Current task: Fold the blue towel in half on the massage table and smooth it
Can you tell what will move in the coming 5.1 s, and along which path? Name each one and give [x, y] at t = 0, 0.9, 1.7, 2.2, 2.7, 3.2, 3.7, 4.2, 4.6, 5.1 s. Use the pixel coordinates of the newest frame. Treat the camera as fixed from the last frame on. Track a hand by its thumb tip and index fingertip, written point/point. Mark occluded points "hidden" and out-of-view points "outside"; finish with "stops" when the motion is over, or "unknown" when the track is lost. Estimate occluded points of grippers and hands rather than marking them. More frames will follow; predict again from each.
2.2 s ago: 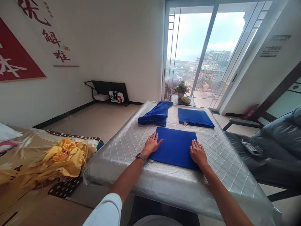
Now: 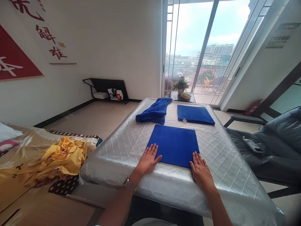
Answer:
left hand: [161, 156]/[159, 146] [159, 157]/[150, 144] [188, 154]/[183, 144] [169, 146]/[164, 138] [161, 146]/[155, 137] [161, 144]/[154, 136] [194, 147]/[190, 139] [163, 137]/[157, 131] unknown
right hand: [192, 163]/[193, 153] [190, 154]/[193, 146] [190, 155]/[193, 147] [189, 154]/[192, 147] [190, 151]/[193, 144] [188, 143]/[191, 137] [189, 144]/[191, 138] [189, 143]/[191, 137] [189, 138]/[191, 135] [188, 135]/[192, 131]

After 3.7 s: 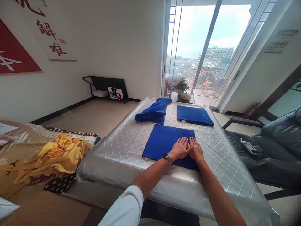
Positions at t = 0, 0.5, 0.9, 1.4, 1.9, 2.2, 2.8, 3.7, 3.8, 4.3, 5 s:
left hand: [193, 147]/[189, 139] [163, 137]/[157, 130] unknown
right hand: [188, 144]/[190, 138] [188, 143]/[191, 138] [188, 139]/[190, 135] [187, 135]/[191, 131] stops

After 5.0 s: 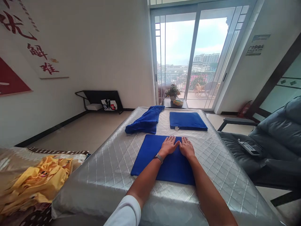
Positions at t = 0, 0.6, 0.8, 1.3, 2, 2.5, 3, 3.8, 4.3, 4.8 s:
left hand: [179, 142]/[176, 137] [155, 139]/[150, 134] [156, 139]/[150, 134] [156, 139]/[150, 134] [183, 149]/[180, 142] [154, 147]/[150, 141] [158, 146]/[151, 139] [153, 160]/[150, 150] [150, 163]/[146, 152] [189, 180]/[186, 163]

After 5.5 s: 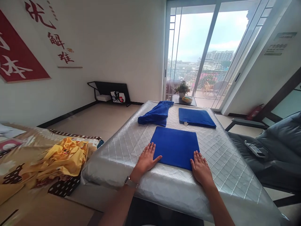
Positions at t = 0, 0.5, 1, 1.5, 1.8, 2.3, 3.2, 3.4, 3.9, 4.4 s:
left hand: [161, 156]/[155, 144] [163, 158]/[156, 144] [171, 152]/[164, 142] [187, 151]/[184, 143] [167, 146]/[163, 138] [166, 146]/[160, 138] [174, 143]/[168, 136] [193, 146]/[190, 139] [174, 138]/[169, 132] [167, 136]/[162, 130]
right hand: [192, 161]/[195, 152] [191, 154]/[194, 147] [189, 150]/[192, 144] [190, 151]/[192, 144] [190, 151]/[192, 144] [191, 145]/[192, 141] [189, 139]/[192, 135] stops

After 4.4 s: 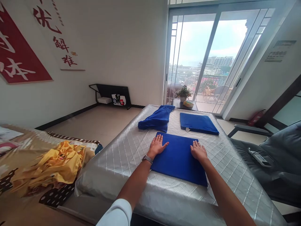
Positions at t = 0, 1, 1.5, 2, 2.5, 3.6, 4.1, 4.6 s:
left hand: [168, 142]/[163, 136] [197, 148]/[192, 141] [180, 141]/[174, 136] [168, 138]/[162, 133] [167, 138]/[161, 133] [187, 144]/[183, 139] [166, 139]/[160, 134] [166, 138]/[161, 133]
right hand: [192, 146]/[194, 142] [191, 145]/[193, 140] [191, 143]/[193, 139] [191, 144]/[193, 139] [191, 145]/[194, 140] [191, 145]/[193, 141] [191, 145]/[194, 140] [191, 154]/[194, 147]

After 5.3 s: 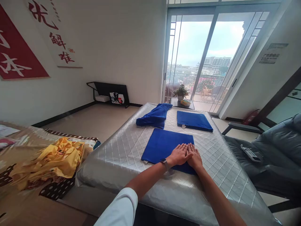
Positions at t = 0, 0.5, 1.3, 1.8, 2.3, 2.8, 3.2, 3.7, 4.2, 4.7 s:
left hand: [192, 154]/[189, 146] [159, 149]/[156, 140] [189, 165]/[186, 153] [166, 159]/[163, 148] [206, 190]/[206, 170] [193, 174]/[191, 160] [161, 156]/[156, 147] [159, 159]/[151, 147] [159, 159]/[152, 147] [163, 156]/[158, 146]
right hand: [187, 152]/[188, 145] [187, 150]/[189, 144] [189, 167]/[190, 158] [187, 165]/[190, 157] [187, 167]/[188, 157] [189, 170]/[187, 159] [187, 166]/[189, 157] [188, 166]/[190, 157] [187, 159]/[189, 151] [186, 159]/[189, 152]

